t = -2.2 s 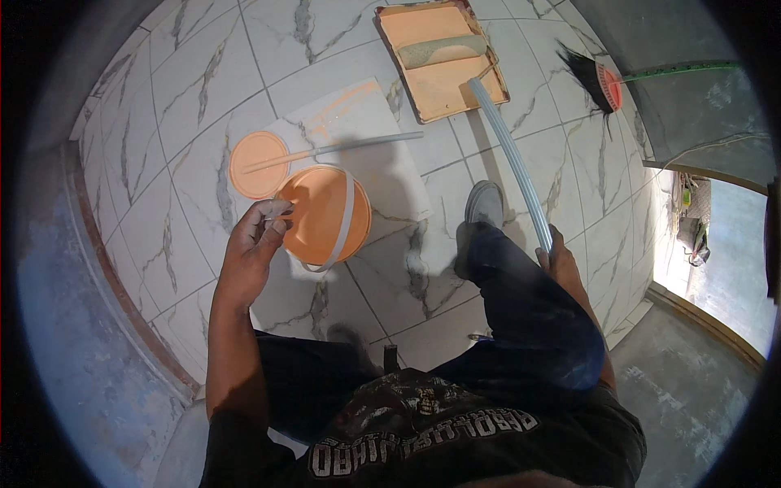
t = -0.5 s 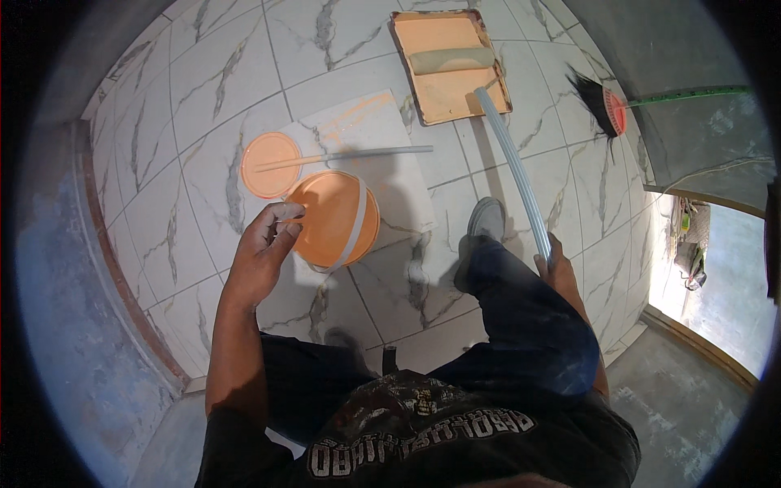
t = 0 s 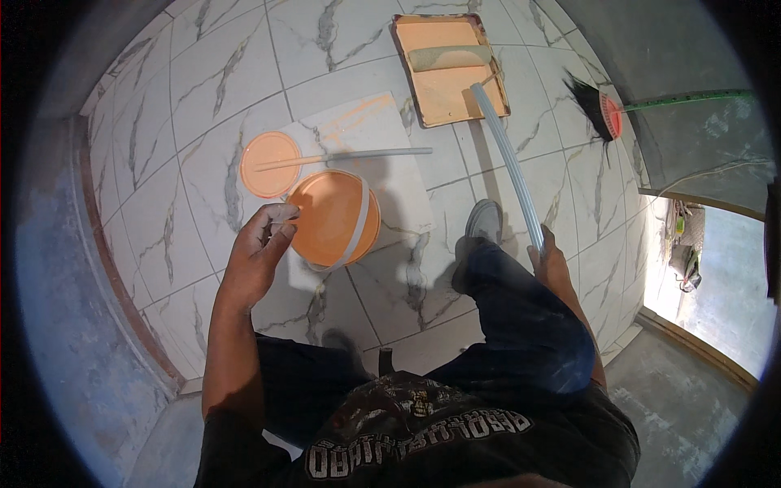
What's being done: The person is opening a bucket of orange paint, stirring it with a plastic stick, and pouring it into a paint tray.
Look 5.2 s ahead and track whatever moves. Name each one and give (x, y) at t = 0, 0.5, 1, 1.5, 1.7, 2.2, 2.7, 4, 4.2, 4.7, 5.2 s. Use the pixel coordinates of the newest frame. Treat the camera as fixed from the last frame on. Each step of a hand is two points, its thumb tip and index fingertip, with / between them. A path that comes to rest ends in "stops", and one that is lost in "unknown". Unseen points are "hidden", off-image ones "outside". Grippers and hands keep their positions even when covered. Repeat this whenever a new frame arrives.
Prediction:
paint roller with long gray handle: (491, 113) (499, 143) (492, 119) (500, 147) (490, 122) (506, 167) (487, 106) (495, 137) (495, 143) (494, 150) (499, 143)
rectangular paint tray: (449, 70) (449, 70) (449, 70) (449, 70) (449, 70) (449, 70) (449, 70) (452, 107) stops
left hand: (289, 227)/(297, 215) (280, 232)/(287, 219) (280, 230)/(288, 217) (281, 232)/(290, 217) (282, 227)/(286, 216) (275, 237)/(281, 223) (277, 238)/(284, 226) (270, 236)/(279, 220) (266, 221)/(274, 205) (261, 196)/(271, 178) (249, 198)/(260, 181)
right hand: (534, 251)/(546, 229) (542, 283)/(554, 261) (536, 258)/(548, 234) (539, 283)/(552, 261) (532, 260)/(545, 237) (542, 292)/(554, 272) (529, 239)/(540, 219) (539, 271)/(547, 253) (529, 267)/(535, 249) (505, 246)/(506, 227) (547, 284)/(557, 264)

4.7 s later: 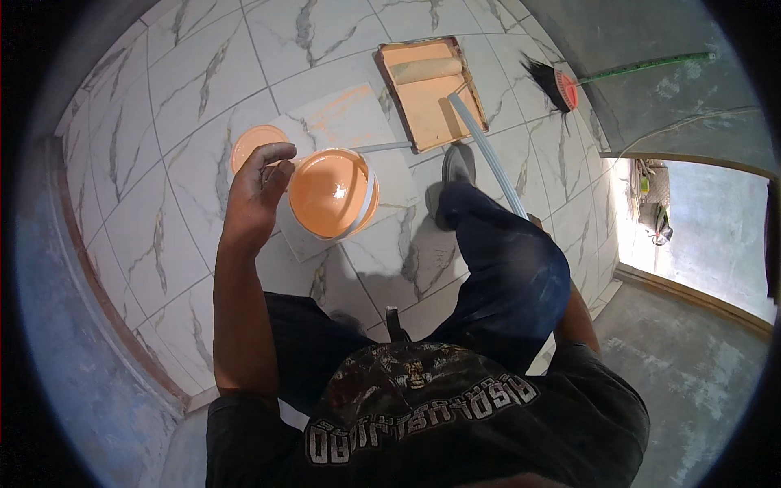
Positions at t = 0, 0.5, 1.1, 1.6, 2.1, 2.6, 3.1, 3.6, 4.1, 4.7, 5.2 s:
paint roller with long gray handle: (470, 122) (470, 119) (477, 132) (469, 117) (471, 114) (459, 114) (449, 94) (460, 105) (474, 135) (461, 115) (453, 102)
rectangular paint tray: (432, 93) (432, 93) (432, 93) (432, 93) (432, 93) (414, 78) stops
left hand: (290, 160)/(291, 148) (274, 166)/(277, 155) (285, 161)/(288, 153) (297, 158)/(299, 150) (456, 141)/(455, 144) (395, 142)/(387, 145) (400, 141)/(398, 145) (402, 144)/(396, 147) (404, 145)/(393, 148) (404, 142)/(393, 146) (407, 146)/(401, 149)
right hand: (489, 202)/(487, 186) (530, 235)/(535, 217) (533, 253)/(541, 233) (527, 234)/(536, 215) (529, 225)/(534, 206) (510, 229)/(515, 209) (503, 206)/(506, 182) (518, 218)/(520, 202) (533, 244)/(534, 227) (515, 226)/(518, 208) (507, 211)/(511, 191)

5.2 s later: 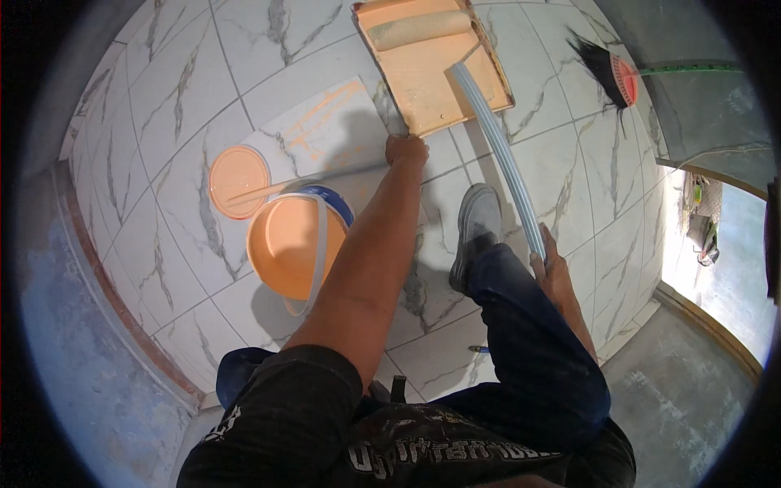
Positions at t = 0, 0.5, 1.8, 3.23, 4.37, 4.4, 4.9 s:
paint roller with long gray handle: (475, 98) (487, 110) (495, 126) (489, 119) (494, 135) (495, 138) (502, 166)
left hand: (420, 149)/(415, 152) (416, 137)/(410, 141) stops
right hand: (536, 254)/(546, 225) (542, 274)/(550, 247) (537, 277)/(545, 251) (535, 282)/(545, 257) (530, 292)/(546, 264) (530, 294)/(546, 267) (527, 299)/(543, 272)

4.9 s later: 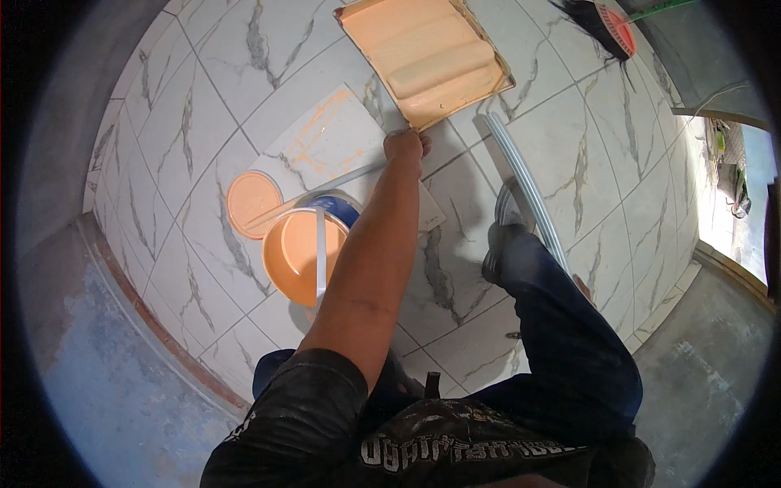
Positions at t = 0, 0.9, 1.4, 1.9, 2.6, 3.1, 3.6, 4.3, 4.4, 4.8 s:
paint roller with long gray handle: (506, 144) (496, 116) (506, 133) (512, 136) (515, 142) (500, 114) (489, 102) (491, 107) (489, 101) (516, 141)
right hand: (554, 279)/(567, 248) (561, 279)/(573, 248) (564, 286)/(578, 259) (576, 300)/(590, 274) (576, 302)/(588, 279) (570, 279)/(581, 253) (566, 267)/(572, 242) (563, 265)/(570, 243) (564, 264)/(571, 240) (574, 298)/(583, 278)

